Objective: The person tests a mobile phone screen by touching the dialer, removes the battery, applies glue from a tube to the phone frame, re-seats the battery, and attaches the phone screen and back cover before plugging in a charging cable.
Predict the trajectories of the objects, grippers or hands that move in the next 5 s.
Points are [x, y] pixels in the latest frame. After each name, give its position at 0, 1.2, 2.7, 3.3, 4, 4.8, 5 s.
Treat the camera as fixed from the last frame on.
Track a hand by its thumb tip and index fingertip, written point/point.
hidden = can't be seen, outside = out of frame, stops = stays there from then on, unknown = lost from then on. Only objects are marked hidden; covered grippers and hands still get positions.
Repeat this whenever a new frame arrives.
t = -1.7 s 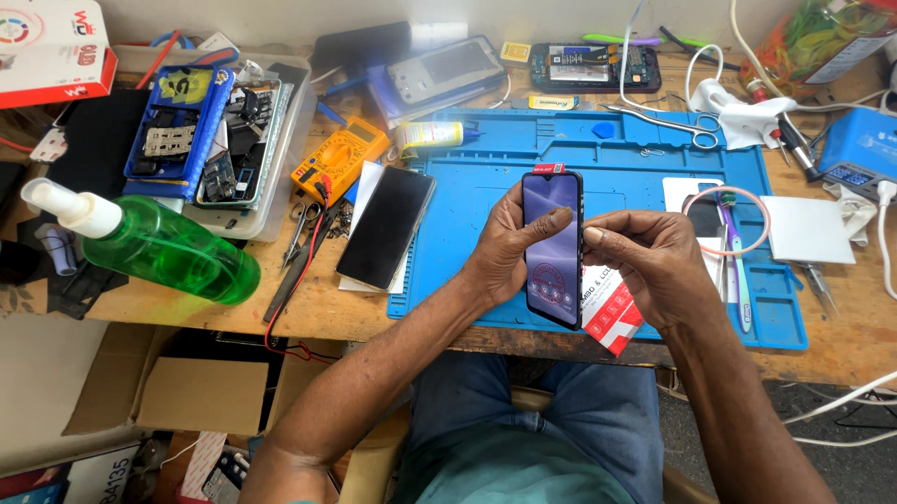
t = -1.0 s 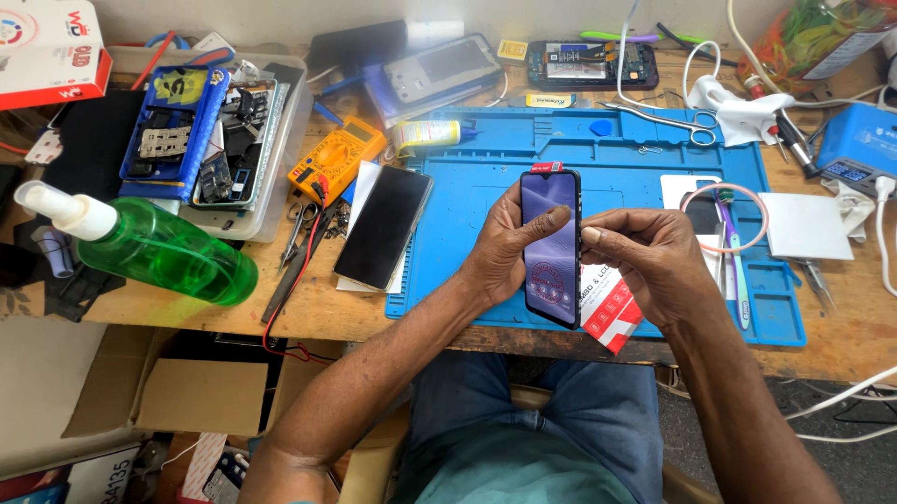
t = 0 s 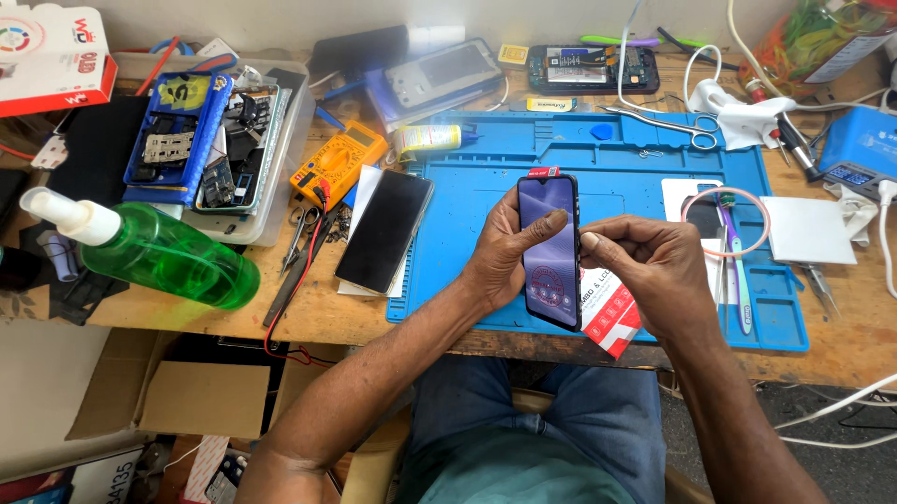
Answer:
black smartphone with open back: [549, 252] [548, 253] [548, 256] [550, 256] [585, 234] [585, 279] [589, 280]
left hand: [560, 218]/[557, 193] [560, 220]/[555, 192] [560, 221]/[560, 198] [562, 221]/[562, 195] [538, 199]/[535, 164] [551, 326]/[557, 262] [555, 333]/[561, 269]
right hand: [586, 242]/[581, 233] [583, 240]/[579, 237] [587, 243]/[581, 235] [592, 243]/[584, 235] [606, 263]/[608, 240] [606, 258]/[590, 232] [590, 250]/[566, 223]

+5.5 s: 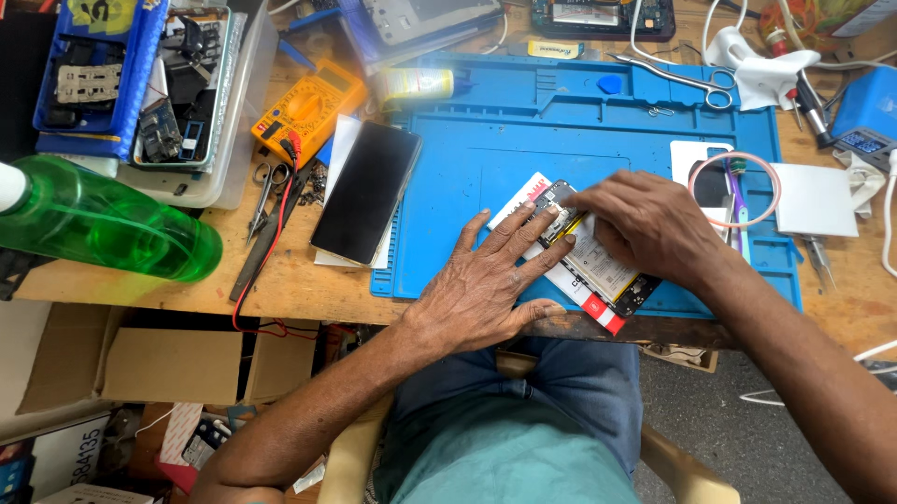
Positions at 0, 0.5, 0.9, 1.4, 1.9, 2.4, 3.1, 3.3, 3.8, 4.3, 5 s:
black smartphone with open back: [596, 251] [587, 251] [587, 262] [575, 255] [587, 259] stops
white phone battery with green tab: [597, 256] [593, 255] [600, 250] [606, 180] [625, 187] stops
yellow glue tube: [416, 84] [416, 84] [416, 84] [416, 84] [416, 84] [424, 93] [545, 250] [569, 340] [579, 369] [596, 380] [612, 377]
small blue glue cap: [469, 81] [469, 81] [469, 81] [469, 81] [469, 81] [472, 90] [475, 175] [494, 340] [511, 365] [534, 364] [544, 361]
left hand: [561, 313]/[568, 242] [548, 307]/[550, 227] [539, 260]/[554, 205] [517, 250]/[520, 182] [284, 89]/[305, 59] [393, 105]/[399, 78] [494, 230]/[506, 194] [567, 360]/[552, 320] [544, 383]/[547, 343] [550, 366]/[544, 350] [558, 364]/[544, 349]
right hand: [598, 219]/[570, 194] [612, 253]/[616, 233] [643, 218]/[649, 218] [642, 171]/[646, 158] [681, 225]/[692, 214] [791, 212]/[792, 202] [601, 333]/[613, 287] [596, 344]/[586, 318] [594, 382]/[603, 330] [609, 397]/[604, 373] [618, 387]/[626, 365]

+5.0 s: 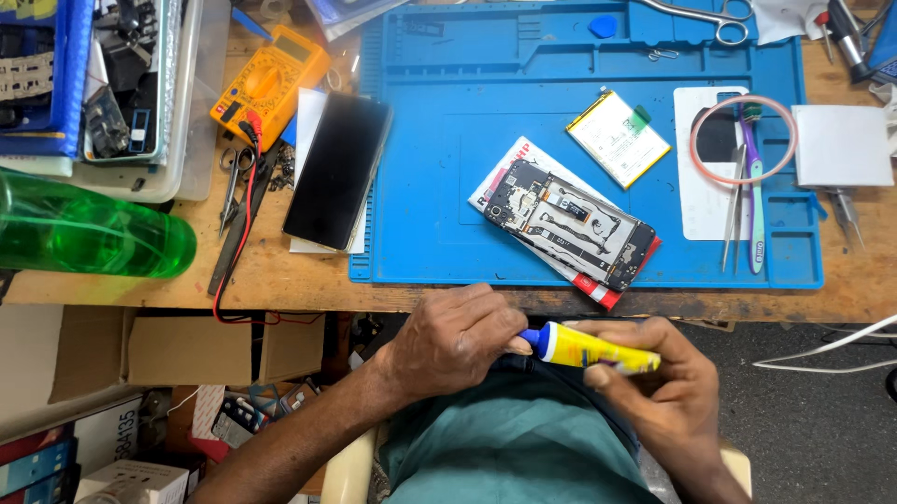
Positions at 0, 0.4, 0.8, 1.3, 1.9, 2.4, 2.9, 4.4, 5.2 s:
yellow glue tube: [594, 351] [703, 319] [603, 259] [585, 254] [600, 265] [617, 275] [686, 284] [628, 251] [627, 201]
small blue glue cap: [523, 336] [482, 273] [505, 252] stops
left hand: [532, 342]/[517, 326] [500, 286]/[494, 271] [513, 263]/[508, 236] [512, 266]/[513, 230] [512, 267]/[510, 235] [513, 264]/[503, 243] [511, 264]/[502, 243] stops
right hand: [601, 361]/[610, 337] [662, 327]/[674, 296] [602, 272]/[605, 237] [585, 267]/[587, 232] [606, 278]/[601, 245] [623, 291]/[620, 255] [677, 293]/[683, 266] [628, 264]/[628, 230] [625, 210]/[637, 183]

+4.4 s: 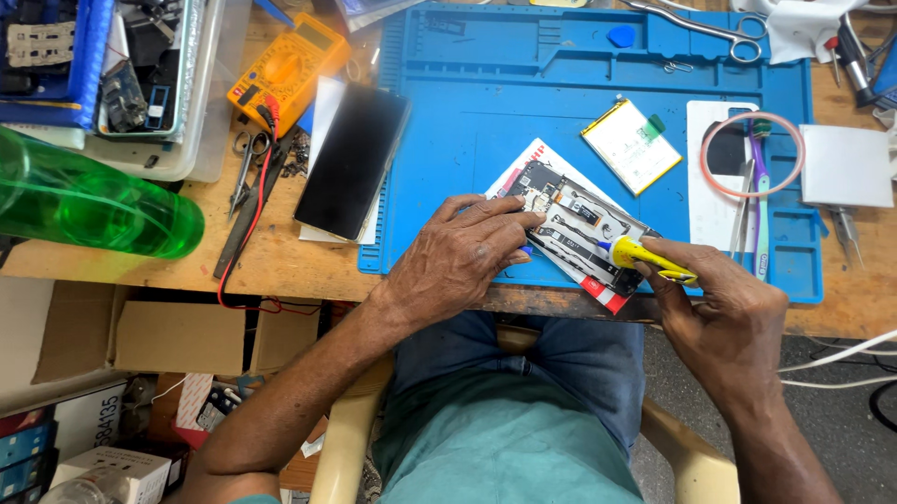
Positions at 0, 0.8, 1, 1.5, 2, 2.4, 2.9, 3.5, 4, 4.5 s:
yellow glue tube: [648, 259] [649, 210] [625, 206] [641, 215] [672, 231] [683, 245] [770, 263] [682, 266] [677, 268] [675, 271]
small blue glue cap: [526, 251] [523, 253] [521, 253] [524, 251] [525, 250] [524, 249] [545, 249] [567, 235] stops
left hand: [529, 263]/[520, 246] [527, 261]/[522, 243] [529, 265]/[516, 249] [529, 263]/[515, 250] [525, 258]/[526, 238] [523, 256]/[527, 235] [543, 263]/[552, 239] [567, 239]/[581, 235] stops
right hand: [645, 272]/[648, 239] [644, 219]/[658, 193] [621, 213]/[630, 188] [638, 222]/[646, 198] [667, 238]/[678, 213] [678, 260]/[685, 229] [753, 264]/[758, 250] [671, 262]/[665, 235] [660, 267]/[659, 243] [659, 269]/[658, 245]

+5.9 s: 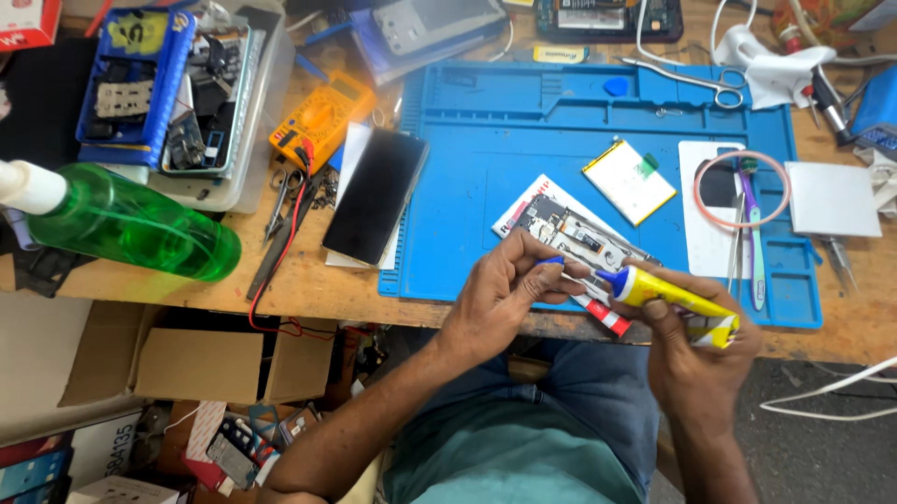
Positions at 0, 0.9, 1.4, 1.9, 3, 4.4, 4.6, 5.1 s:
yellow glue tube: [673, 300] [654, 299] [653, 300] [653, 301] [664, 302] [639, 311] stops
small blue glue cap: [554, 262] [556, 262] [559, 265] [557, 265] [555, 282] [553, 268] stops
left hand: [555, 266]/[562, 263] [559, 266]/[568, 260] [561, 270]/[570, 264] [559, 270]/[570, 264] [551, 283]/[554, 285] [546, 275]/[543, 273] stops
right hand: [646, 298]/[654, 274] [637, 297]/[641, 272] [638, 298]/[640, 272] [639, 300]/[640, 272] [633, 305]/[641, 277] [628, 304]/[626, 279] stops

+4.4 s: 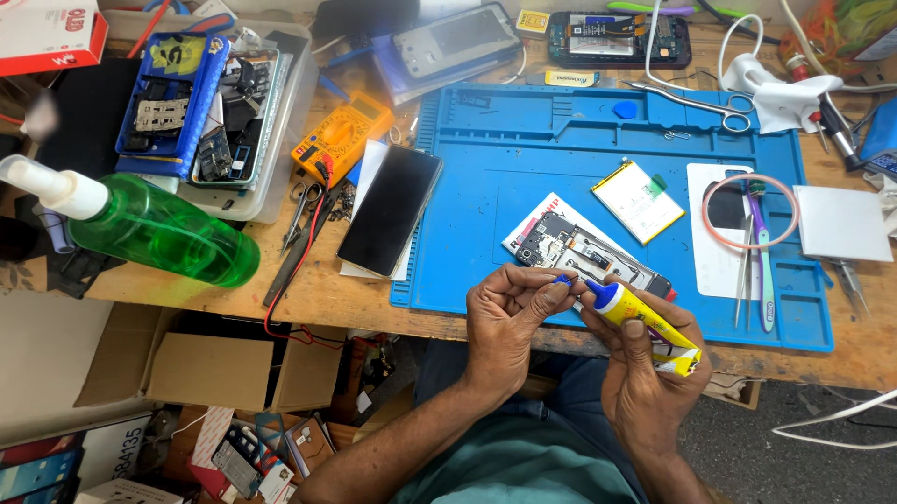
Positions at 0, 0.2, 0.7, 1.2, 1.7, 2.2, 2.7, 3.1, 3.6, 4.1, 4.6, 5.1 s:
yellow glue tube: [646, 325] [645, 325] [644, 325] [646, 323] [580, 298] [555, 323] [544, 319] [542, 319] [542, 318] [535, 312] stops
small blue glue cap: [563, 281] [562, 282] [562, 282] [562, 283] [593, 307] [662, 300] [624, 280] [604, 288] [603, 289] [609, 291] [603, 292] [602, 295]
left hand: [556, 288]/[553, 286] [555, 288]/[553, 286] [556, 289]/[552, 287] [556, 290]/[557, 284] [573, 309]/[582, 304] [558, 315]/[547, 273] [565, 329]/[566, 286] [561, 329]/[563, 288] stops
right hand: [635, 317]/[634, 294] [633, 318]/[631, 294] [630, 318]/[629, 294] [638, 315]/[634, 292] [599, 334]/[618, 290] [662, 305]/[680, 298] [630, 292]/[627, 273] [613, 296]/[605, 277] [613, 298]/[604, 279] [620, 297]/[611, 279] [614, 299]/[603, 281] [610, 299]/[601, 284]

